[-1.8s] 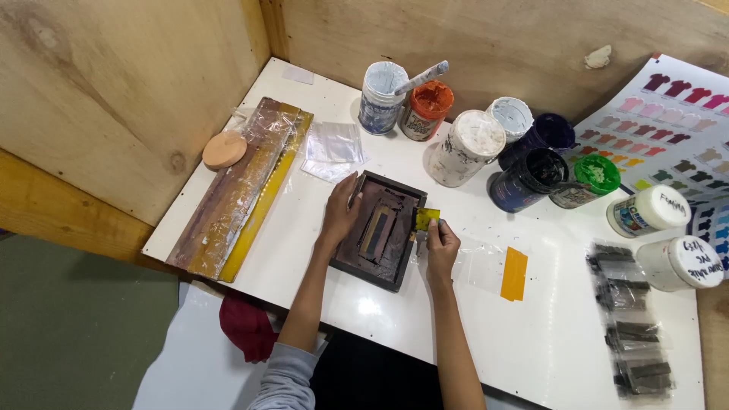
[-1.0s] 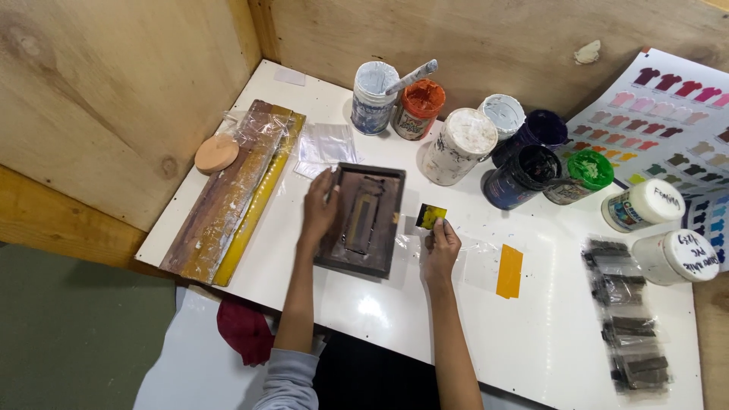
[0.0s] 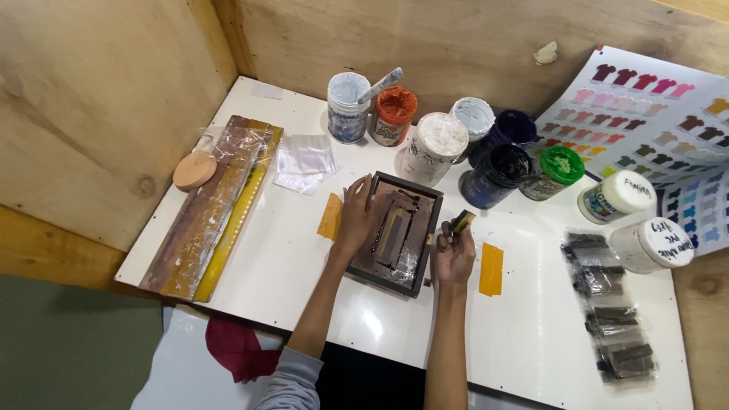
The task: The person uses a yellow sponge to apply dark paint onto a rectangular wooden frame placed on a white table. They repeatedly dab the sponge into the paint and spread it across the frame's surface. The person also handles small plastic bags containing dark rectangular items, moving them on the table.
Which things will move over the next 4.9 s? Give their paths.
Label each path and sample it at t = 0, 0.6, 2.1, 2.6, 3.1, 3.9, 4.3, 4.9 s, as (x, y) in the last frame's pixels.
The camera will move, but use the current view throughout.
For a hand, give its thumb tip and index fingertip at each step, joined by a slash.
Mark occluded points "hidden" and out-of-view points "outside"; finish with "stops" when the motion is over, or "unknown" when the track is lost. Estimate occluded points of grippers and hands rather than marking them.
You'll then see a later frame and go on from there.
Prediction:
small yellow squeegee sponge: (461, 222) (445, 217) (443, 217) (440, 216) (440, 216) (414, 212) (404, 212) (402, 212)
left hand: (372, 200)/(369, 175) (372, 198)/(369, 179) (373, 203)/(375, 182) (374, 205)/(375, 183) (374, 203)/(376, 182) (358, 199)/(366, 185) (413, 281)/(378, 243) (421, 296)/(369, 239)
right hand: (468, 225)/(460, 220) (453, 219)/(442, 213) (447, 215)/(438, 207) (443, 212)/(436, 203) (445, 217)/(438, 212) (418, 212)/(423, 214) (413, 217)/(413, 206) (411, 217)/(411, 207)

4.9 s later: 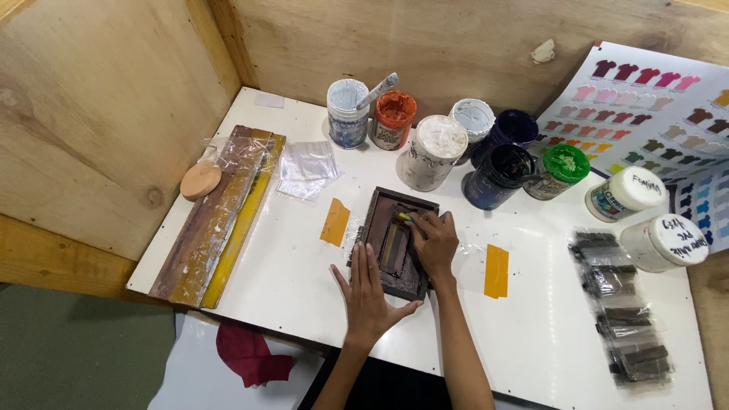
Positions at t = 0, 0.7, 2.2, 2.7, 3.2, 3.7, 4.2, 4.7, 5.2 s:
small yellow squeegee sponge: (403, 218) (401, 220) (402, 211) (394, 237) (390, 253) (387, 264) (407, 254) (392, 270) (395, 254)
left hand: (424, 302)/(369, 246) (423, 302)/(365, 248) (424, 301)/(365, 247) (423, 301)/(366, 248) (411, 307)/(369, 247) (397, 301)/(366, 249) (418, 304)/(366, 249) stops
right hand: (412, 222)/(412, 213) (411, 223)/(408, 215) (416, 217)/(408, 214) (411, 244)/(402, 236) (403, 258)/(396, 255) (400, 269)/(393, 267) (414, 257)/(415, 256) (396, 278)/(398, 269) (398, 261)/(401, 252)

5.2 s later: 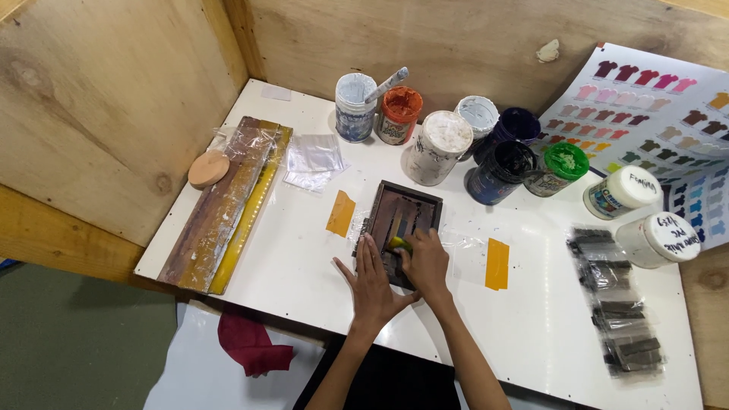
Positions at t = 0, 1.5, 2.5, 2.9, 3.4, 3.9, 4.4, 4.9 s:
small yellow squeegee sponge: (399, 245) (398, 231) (393, 224) (406, 231) (415, 221) (419, 229) (405, 235) (416, 216)
left hand: (417, 292)/(372, 237) (407, 293)/(370, 236) (427, 292)/(373, 236) (426, 292)/(372, 235) (427, 291)/(372, 236) (424, 293)/(372, 237) (384, 269)/(371, 235) (424, 293)/(372, 237)
right hand: (401, 252)/(404, 243) (397, 237)/(405, 234) (405, 218)/(400, 222) (418, 229)/(412, 231) (422, 225)/(421, 221) (419, 234)/(422, 233) (407, 245)/(408, 240) (416, 219)/(419, 216)

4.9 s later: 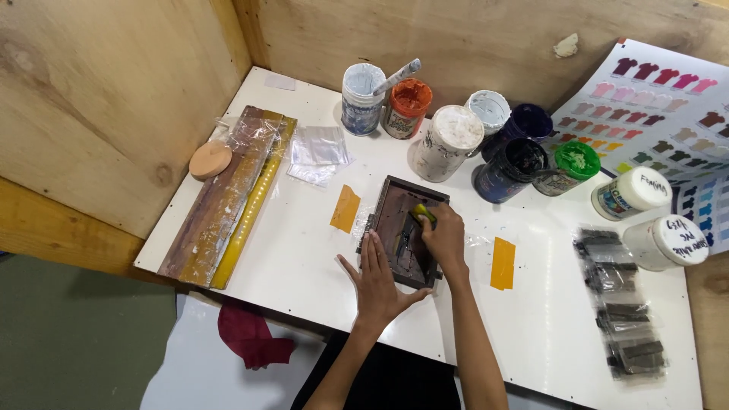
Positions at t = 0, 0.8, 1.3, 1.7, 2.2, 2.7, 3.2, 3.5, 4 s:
small yellow squeegee sponge: (421, 213) (402, 238) (398, 252) (415, 248) (403, 259) (404, 238) (415, 253) (415, 266) (408, 251)
left hand: (429, 291)/(377, 234) (427, 292)/(378, 233) (407, 290)/(376, 234) (427, 292)/(376, 236) (421, 293)/(377, 234) (428, 291)/(378, 234) stops
right hand: (421, 216)/(425, 213) (412, 243)/(406, 243) (409, 258)/(402, 255) (423, 253)/(417, 247) (411, 264)/(406, 260) (413, 247)/(410, 238) (422, 256)/(421, 253) (424, 270)/(418, 260) (416, 256)/(414, 248)

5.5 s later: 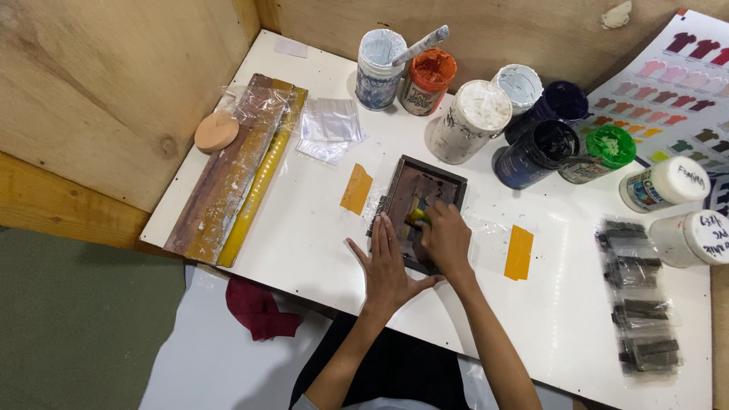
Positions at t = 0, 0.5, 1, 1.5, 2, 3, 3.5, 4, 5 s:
small yellow squeegee sponge: (417, 215) (433, 207) (423, 221) (422, 208) (428, 189) (432, 187) (430, 183) (433, 182) (422, 173)
left hand: (440, 276)/(389, 218) (441, 278)/(390, 219) (438, 271)/(389, 220) (435, 269)/(388, 219) (436, 269)/(390, 218) (439, 279)/(400, 249) (443, 278)/(388, 231) (442, 277)/(388, 243) (421, 261)/(385, 250)
right hand: (424, 225)/(426, 218) (434, 211)/(438, 208) (425, 227)/(429, 219) (428, 214)/(430, 205) (435, 197)/(436, 188) (438, 180)/(441, 186) (436, 181)/(443, 174) (446, 174)/(455, 165) (486, 208)/(493, 198)

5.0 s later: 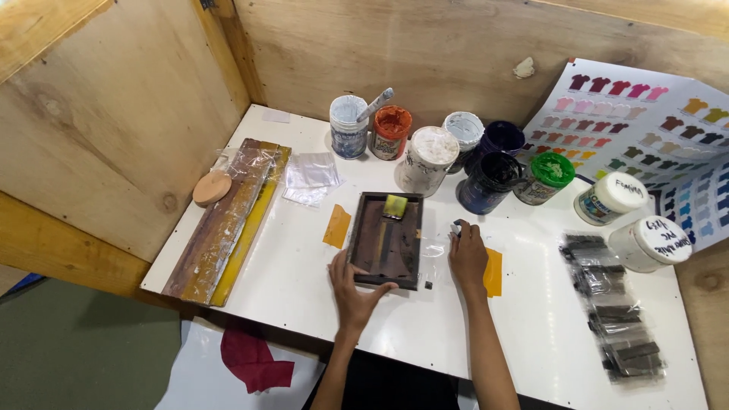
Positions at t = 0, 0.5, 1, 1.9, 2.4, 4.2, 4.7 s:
dark wooden screen printing frame: (386, 240) (325, 230) (429, 258) (430, 261) (430, 261) (437, 271) (437, 271)
small yellow squeegee sponge: (394, 207) (331, 191) (441, 223) (441, 228) (443, 227) hidden (522, 281)
left hand: (398, 285)/(366, 278) (338, 286)/(285, 254) (441, 310)/(404, 281) (444, 310)/(407, 291) (443, 309)/(407, 294) unknown
right hand: (455, 234)/(461, 224) (463, 229)/(469, 223) (477, 226)/(466, 224) (460, 242)/(466, 229) (460, 241)/(465, 226) (456, 241)/(467, 225) (444, 235)/(452, 219)

